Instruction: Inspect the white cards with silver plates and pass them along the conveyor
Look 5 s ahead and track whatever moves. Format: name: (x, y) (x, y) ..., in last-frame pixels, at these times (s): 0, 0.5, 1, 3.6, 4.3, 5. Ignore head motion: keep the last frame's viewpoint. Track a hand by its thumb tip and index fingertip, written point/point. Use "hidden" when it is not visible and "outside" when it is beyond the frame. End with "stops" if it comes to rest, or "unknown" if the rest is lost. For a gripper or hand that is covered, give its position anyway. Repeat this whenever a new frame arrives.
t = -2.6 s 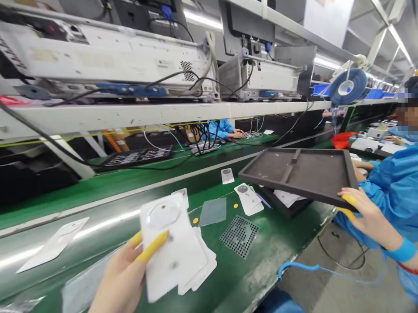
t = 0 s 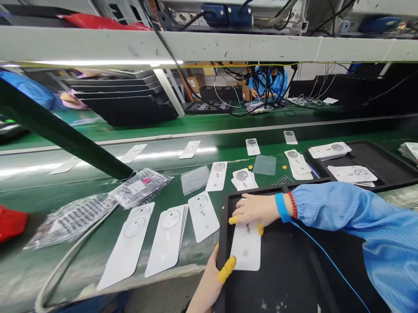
black divided tray: (300, 248) (298, 244) (299, 237) (282, 213) stops
white card with silver plate: (247, 243) (242, 225) (243, 188) hidden (257, 176) hidden
white card with silver plate: (291, 137) (291, 137) (291, 137) (272, 141) (249, 169) (249, 181)
left hand: (237, 251)/(231, 238) (235, 242)/(230, 231) (239, 236)/(230, 226) unknown
right hand: (255, 222)/(237, 224) (249, 214)/(247, 204) (257, 182)/(255, 181) (272, 136)/(271, 138) (265, 167)/(262, 161) (259, 167)/(257, 165)

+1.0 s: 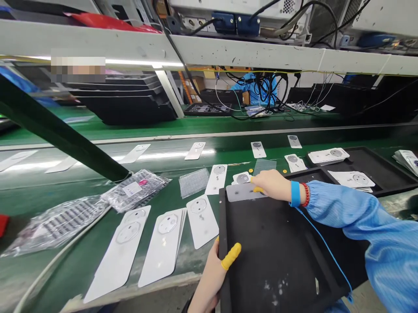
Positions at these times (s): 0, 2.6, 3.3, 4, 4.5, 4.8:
black divided tray: (300, 243) (283, 218) stops
white card with silver plate: (245, 192) hidden (259, 180) hidden hidden hidden
white card with silver plate: (295, 141) (272, 145) (251, 173) (250, 185) (251, 179) (248, 177)
right hand: (259, 186)/(258, 186) (272, 141)/(271, 142) (266, 171)/(263, 165) (261, 171)/(258, 169) (262, 176)/(258, 175) (262, 172)/(257, 165)

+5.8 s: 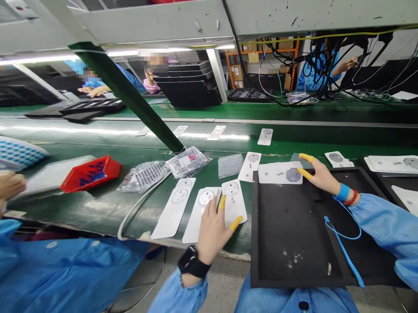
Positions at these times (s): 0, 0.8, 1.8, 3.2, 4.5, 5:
stack of white cards: (200, 213) (203, 212) hidden (279, 179) hidden hidden
white card with silver plate: (234, 202) (234, 202) (234, 202) (218, 206) (282, 178) (282, 179)
stack of white cards: (174, 207) (174, 207) (174, 207) (174, 207) (173, 208) (192, 200)
left hand: (237, 214)/(225, 198) (208, 203)/(202, 199) unknown
right hand: (299, 170)/(297, 156) (287, 197)/(277, 182) (311, 185)/(303, 173) (301, 191)/(297, 175) stops

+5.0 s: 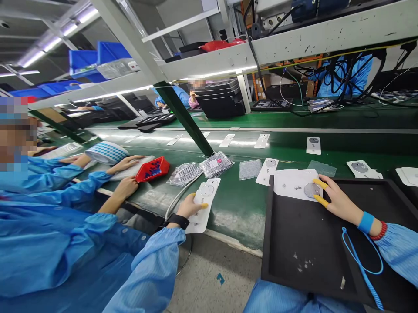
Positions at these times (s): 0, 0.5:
stack of white cards: (217, 195) (240, 187)
right hand: (317, 195)/(313, 181) (311, 193)/(313, 168)

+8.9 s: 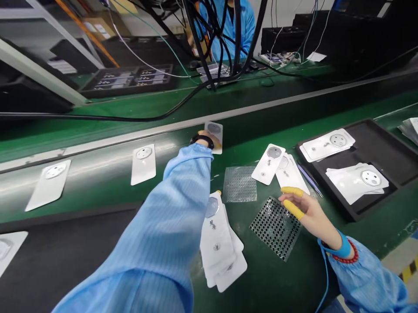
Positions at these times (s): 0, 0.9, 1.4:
sheet of black dot stickers: (277, 228) (278, 239) (260, 220)
white card with silver plate: (214, 137) (261, 260) (261, 260)
left hand: (227, 123)/(226, 122) (275, 258)/(271, 248) unknown
right hand: (285, 204)/(281, 194) (285, 257)/(276, 236) (262, 251)/(259, 242)

